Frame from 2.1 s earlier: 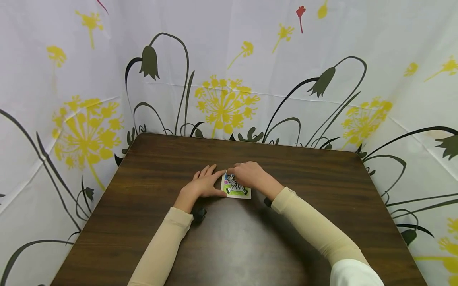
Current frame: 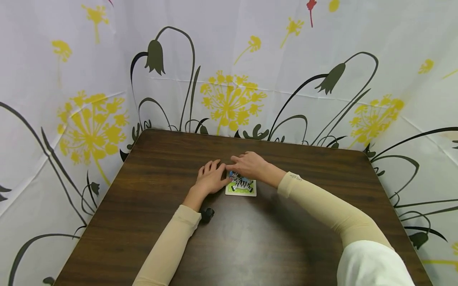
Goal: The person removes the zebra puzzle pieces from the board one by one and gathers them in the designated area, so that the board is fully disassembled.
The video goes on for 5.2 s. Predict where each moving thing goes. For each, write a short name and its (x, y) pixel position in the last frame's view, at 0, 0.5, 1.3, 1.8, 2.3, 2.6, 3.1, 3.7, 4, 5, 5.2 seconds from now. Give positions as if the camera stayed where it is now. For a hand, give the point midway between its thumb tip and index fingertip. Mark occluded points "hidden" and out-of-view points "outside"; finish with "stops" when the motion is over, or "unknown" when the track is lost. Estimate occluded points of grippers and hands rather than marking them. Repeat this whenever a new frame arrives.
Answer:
blue puzzle piece with zebra ear: (233, 175) (233, 174) (237, 171) (237, 170) (237, 170) (237, 170) (237, 171) (243, 167) (250, 165) (269, 168) (268, 168)
right hand: (224, 170) (219, 173) (222, 171) (222, 170) (224, 170) (225, 170) (227, 170) (232, 168) (239, 165) (254, 168) (254, 168)

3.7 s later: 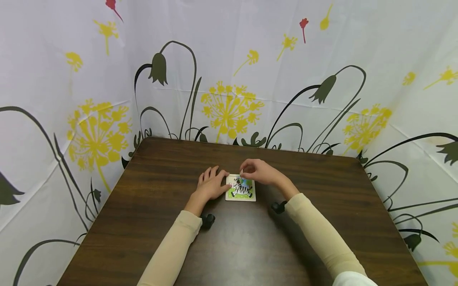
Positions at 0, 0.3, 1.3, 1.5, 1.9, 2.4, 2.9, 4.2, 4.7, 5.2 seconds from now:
blue puzzle piece with zebra ear: (242, 172) (249, 170) (267, 173) stops
right hand: (232, 173) (238, 171) (253, 173) (253, 174) (255, 174) (257, 175) (257, 175) (227, 182) stops

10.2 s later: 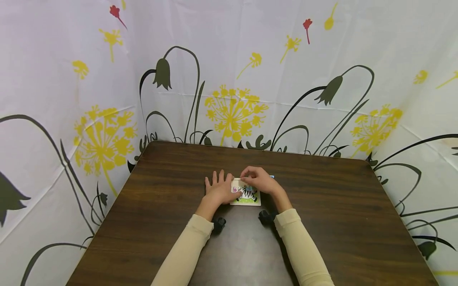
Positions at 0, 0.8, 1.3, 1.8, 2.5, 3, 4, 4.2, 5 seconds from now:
blue-green puzzle piece with zebra mane: (245, 177) hidden hidden (284, 177) stops
right hand: (232, 178) (255, 171) (273, 171) (271, 176) (277, 179) (277, 180) (277, 179) (277, 179) (252, 179)

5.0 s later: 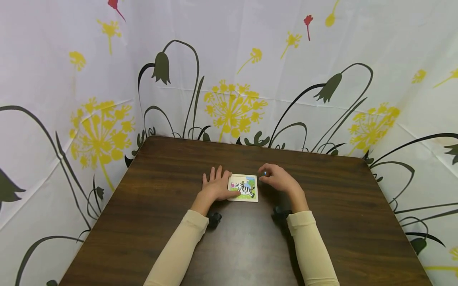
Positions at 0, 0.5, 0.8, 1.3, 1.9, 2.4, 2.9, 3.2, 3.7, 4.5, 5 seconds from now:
puzzle piece with sky and tree: (250, 181) (251, 180) (251, 179) (252, 179) (252, 178) (253, 174) (255, 175) (260, 177) (273, 175) (296, 174) (296, 175)
right hand: (250, 176) (239, 181) (239, 182) (238, 182) (239, 181) (239, 176) (243, 175) (249, 176) (262, 175) (285, 173) (285, 175)

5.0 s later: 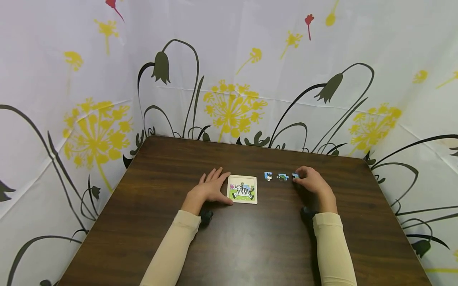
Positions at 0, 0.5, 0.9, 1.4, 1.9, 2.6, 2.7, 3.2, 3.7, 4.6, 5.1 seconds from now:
right hand: (285, 175) (285, 176) (285, 176) (267, 173) (225, 184) stops

